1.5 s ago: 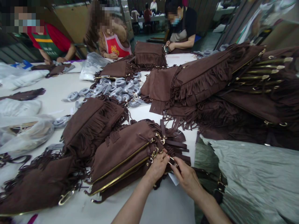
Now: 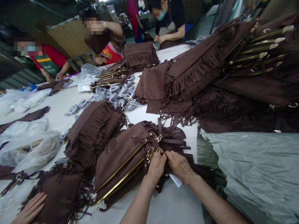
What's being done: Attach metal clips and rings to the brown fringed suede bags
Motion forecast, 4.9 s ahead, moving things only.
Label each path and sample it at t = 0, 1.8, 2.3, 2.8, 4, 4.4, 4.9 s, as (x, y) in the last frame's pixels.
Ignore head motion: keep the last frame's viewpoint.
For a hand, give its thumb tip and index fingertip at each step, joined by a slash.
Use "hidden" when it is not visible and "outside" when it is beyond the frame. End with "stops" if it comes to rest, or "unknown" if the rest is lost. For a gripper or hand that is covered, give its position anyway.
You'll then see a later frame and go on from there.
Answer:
dark brown strap with gold clip: (196, 169) (176, 132) stops
dark brown strap with gold clip: hidden (201, 168) (192, 174) (184, 181) (187, 181) (183, 186) (191, 184)
left hand: (163, 157)/(164, 156) (172, 167)/(172, 164) (172, 168)/(172, 165) (172, 169)/(173, 162) (179, 168)/(182, 173) (176, 175)/(177, 184) (172, 168)/(174, 162)

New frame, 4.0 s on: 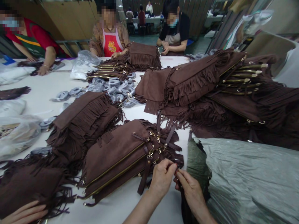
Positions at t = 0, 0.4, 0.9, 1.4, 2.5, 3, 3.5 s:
dark brown strap with gold clip: (179, 177) (174, 182) (180, 181) (170, 162) (186, 186) (180, 156) (179, 156)
left hand: (173, 165)/(175, 170) (168, 173)/(168, 181) (165, 166)/(166, 161) (164, 159)/(165, 158) (168, 185)/(176, 178) (163, 165)/(164, 160) (162, 166)/(164, 165)
right hand: (178, 172)/(173, 173) (174, 185)/(170, 175) (181, 182)/(176, 179) (171, 162)/(168, 159) (167, 157)/(169, 155) (190, 156)/(186, 155) (169, 164)/(166, 154)

